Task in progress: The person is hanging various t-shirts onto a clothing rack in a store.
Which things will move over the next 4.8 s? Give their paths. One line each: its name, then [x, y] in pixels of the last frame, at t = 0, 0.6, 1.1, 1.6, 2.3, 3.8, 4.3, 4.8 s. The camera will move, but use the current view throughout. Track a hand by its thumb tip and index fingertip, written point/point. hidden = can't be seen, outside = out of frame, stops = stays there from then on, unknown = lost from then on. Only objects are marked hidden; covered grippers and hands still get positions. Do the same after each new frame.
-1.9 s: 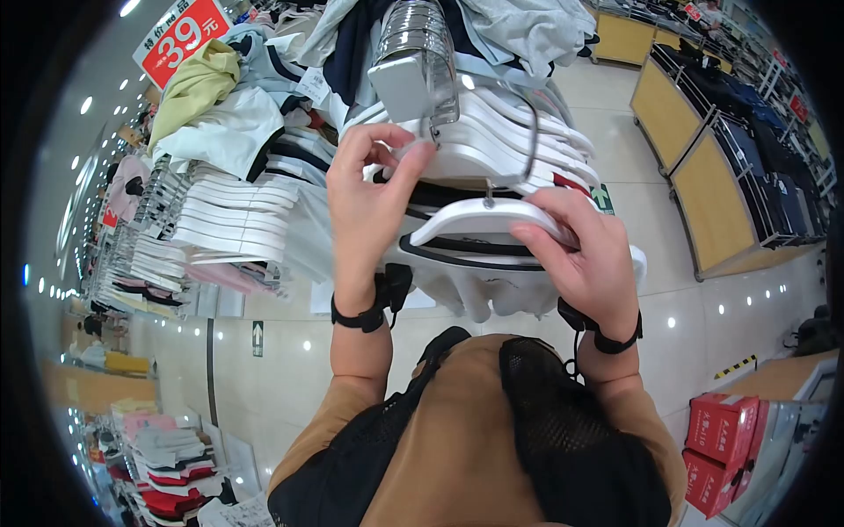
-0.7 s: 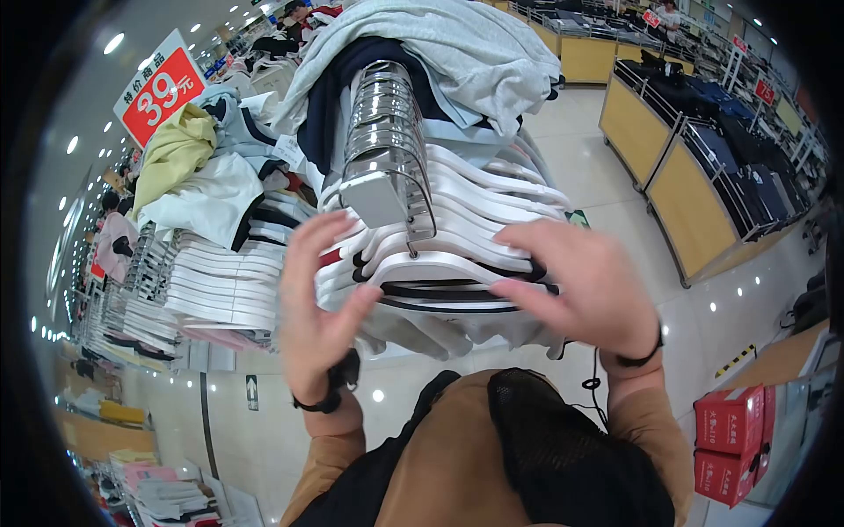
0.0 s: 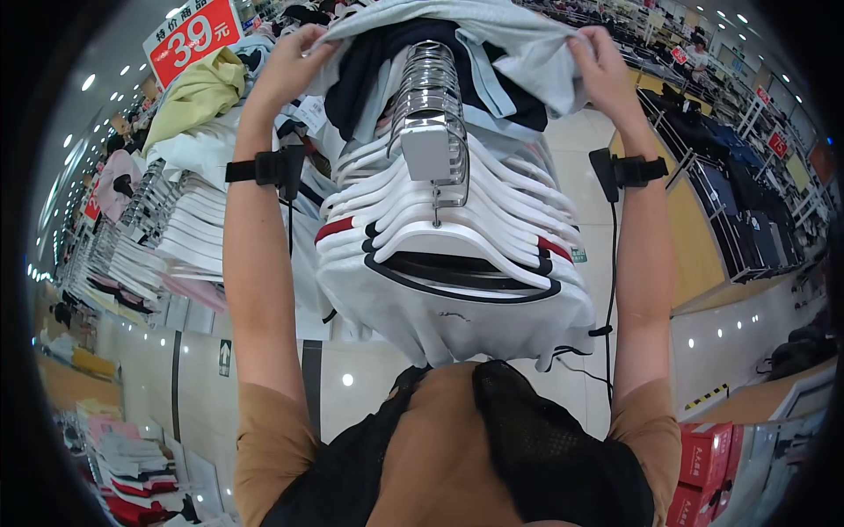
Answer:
light grey t-shirt: [481, 26] [456, 28] [452, 39] [462, 63] [492, 140] [368, 317] [361, 355] [351, 361]
left hand: [338, 47]/[336, 35] [347, 34]/[353, 17] [343, 35]/[352, 20] outside [178, 16]/outside [354, 338]/[352, 316] [319, 348]/[337, 338] [271, 343]/[283, 331]
right hand: [561, 43]/[568, 41] [582, 37]/[577, 18] [550, 66]/[542, 30] [604, 16]/outside [763, 123]/[771, 111] [412, 339]/[372, 304] [391, 300]/[376, 299] [437, 343]/[427, 329]

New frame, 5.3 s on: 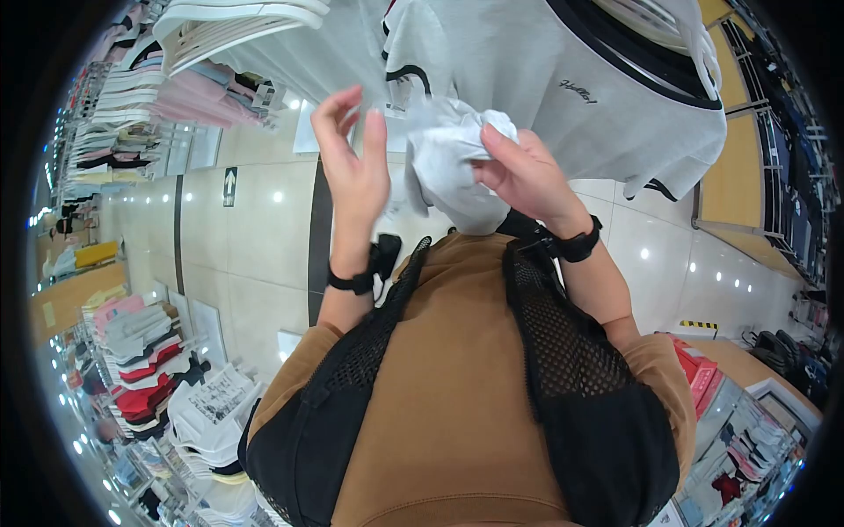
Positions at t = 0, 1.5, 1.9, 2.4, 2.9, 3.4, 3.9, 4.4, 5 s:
light grey t-shirt: [451, 161] [401, 160] [350, 181] [397, 172] [404, 168] [414, 158] [427, 157] [416, 164] [424, 159]
white plastic hanger: hidden hidden hidden hidden hidden [661, 28] [676, 27] [696, 16] [758, 72]
left hand: [379, 112]/[354, 89] [317, 127]/[309, 113] [336, 140]/[330, 135] [360, 134]/[354, 129] [383, 128]/[375, 121] [385, 120]/[379, 113] [394, 121]/[389, 115] [404, 127]/[402, 121] [400, 126]/[399, 119]
right hand: [484, 114]/[447, 139] [502, 156]/[506, 150] [717, 26]/[716, 16] [699, 25]/[689, 23] [720, 116]/[705, 95] [723, 138]/[706, 115] [671, 44]/[668, 64] [711, 49]/[703, 46] [784, 137]/[774, 127]

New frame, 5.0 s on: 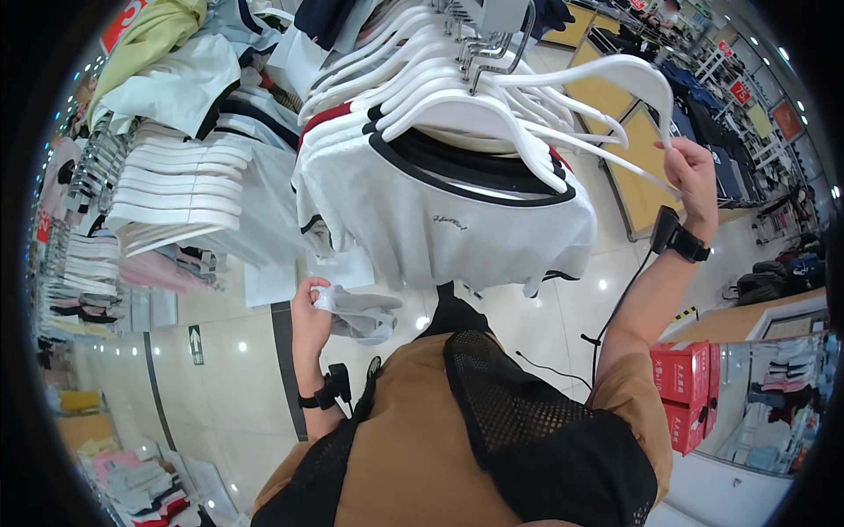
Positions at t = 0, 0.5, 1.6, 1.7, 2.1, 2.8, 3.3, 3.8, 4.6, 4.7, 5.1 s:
light grey t-shirt: [359, 314] [350, 307] [336, 322] [334, 327] [326, 307] [362, 316] [340, 345] [321, 355] [325, 344] [328, 348] [338, 334]
white plastic hanger: [613, 99] [686, 178] [387, 315] [387, 318] [359, 319] [351, 297] [325, 325] [276, 338] [278, 317] [281, 321] [309, 308]
left hand: [330, 291]/[328, 285] [327, 285]/[322, 275] [289, 280]/[287, 285] [288, 283]/[286, 288] [295, 294]/[285, 285] [354, 307]/[325, 288] [309, 337]/[288, 325] [239, 361]/[238, 336] [251, 327]/[249, 329] [246, 330]/[245, 332] [287, 317]/[280, 319]
right hand: [658, 142]/[646, 138] [732, 238]/[721, 238] [467, 328]/[460, 314] [467, 334]/[461, 319] [414, 335]/[411, 323] [414, 322]/[412, 312] [408, 300]/[392, 309] [399, 327]/[398, 316] [415, 302]/[419, 291] [424, 291]/[429, 279] [401, 295]/[399, 283]

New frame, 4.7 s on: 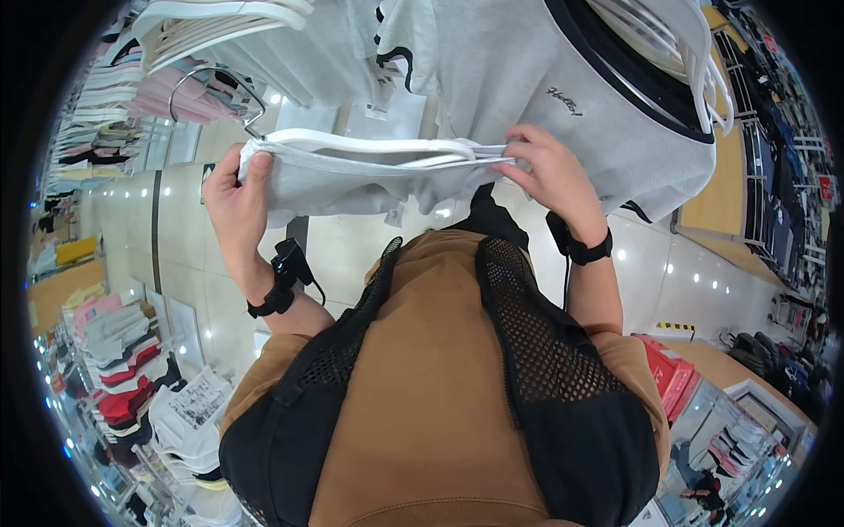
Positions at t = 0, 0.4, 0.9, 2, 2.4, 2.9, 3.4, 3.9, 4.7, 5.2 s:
light grey t-shirt: [363, 187] [383, 173] [409, 182] [436, 177] [443, 185] [456, 172] [461, 185] [465, 192] [474, 187] [479, 185]
white plastic hanger: [316, 140] [359, 130] [408, 145] [434, 127] [435, 120] [433, 119] [458, 116] [470, 109] [492, 89] [505, 80]
left hand: [267, 142]/[264, 148] [326, 136]/[315, 139] [386, 146]/[378, 138] [385, 150]/[351, 148] [383, 146]/[354, 144] [386, 145]/[350, 150] [392, 135]/[374, 129] [405, 132]/[383, 121] [369, 106]/[362, 104] [419, 103]/[390, 93]
right hand: [497, 162]/[506, 153] [476, 153]/[478, 140] [429, 183]/[422, 170] [519, 165]/[528, 157] [546, 160]/[539, 147] [558, 207]/[561, 189] [526, 172]/[532, 161] [535, 164]/[541, 152] [573, 162]/[574, 144] [577, 159]/[576, 144]

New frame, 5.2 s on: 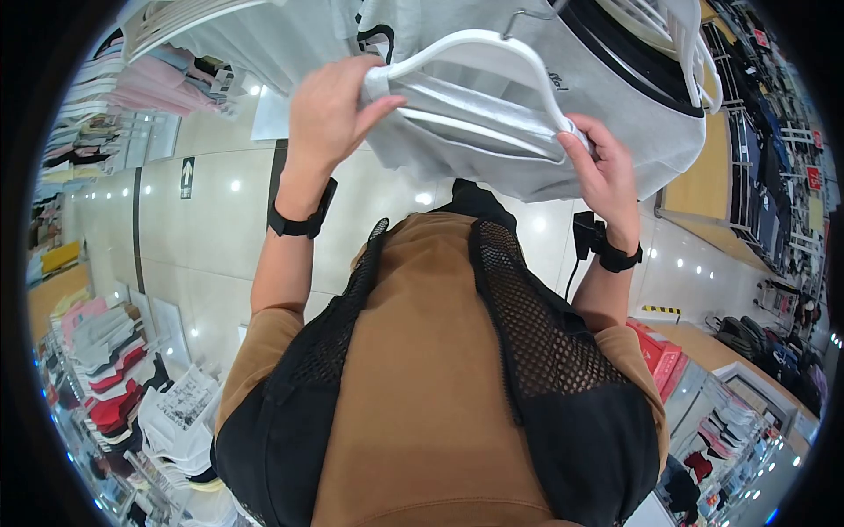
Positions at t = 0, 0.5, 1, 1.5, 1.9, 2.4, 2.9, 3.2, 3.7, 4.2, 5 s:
light grey t-shirt: [462, 158] [473, 165] [452, 169] [476, 166] [488, 162] [486, 131] [477, 131] [491, 132] [521, 136] [567, 118] [560, 98]
white plastic hanger: [488, 53] [469, 129] [472, 88] [496, 70] [530, 111] [543, 106] [540, 109] [572, 107] [578, 103] [645, 79] outside
left hand: [399, 76]/[370, 67] [410, 124]/[364, 112] [407, 103]/[360, 98] [417, 83]/[381, 85] [467, 103]/[416, 85] [481, 71]/[431, 58] [366, 50]/[373, 69] outside outside outside outside
right hand: [562, 132]/[560, 118] [585, 104]/[579, 100] [561, 157]/[545, 142] [579, 173]/[581, 156] [574, 164]/[585, 151] [606, 138]/[608, 117] [621, 131]/[624, 114] [609, 133]/[614, 119] [615, 131]/[620, 121] [678, 112]/[683, 99] [671, 34]/outside

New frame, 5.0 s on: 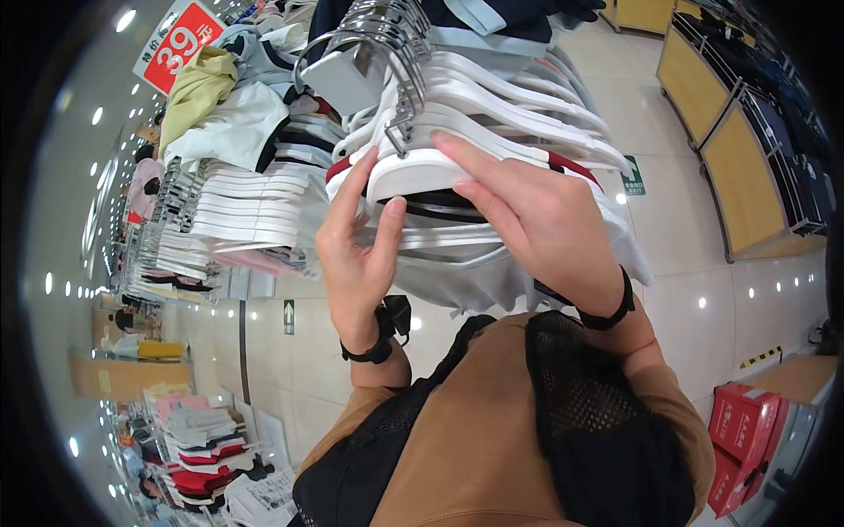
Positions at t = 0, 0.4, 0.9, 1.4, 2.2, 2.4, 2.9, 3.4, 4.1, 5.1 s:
light grey t-shirt: [462, 277] [457, 259] [481, 264] stops
navy t-shirt with light blue trim: [481, 18] [481, 18] [481, 18] outside outside outside outside outside [333, 71] [432, 307]
left hand: [399, 195]/[374, 149] [401, 190]/[372, 146] [358, 192]/[342, 153] [333, 41]/[312, 15] [296, 6]/outside [304, 18]/outside [282, 21]/[285, 1] [259, 14]/outside unknown
right hand: [474, 189]/[452, 142] [493, 205]/[470, 154] [621, 94]/[604, 41] outside outside outside outside outside unknown

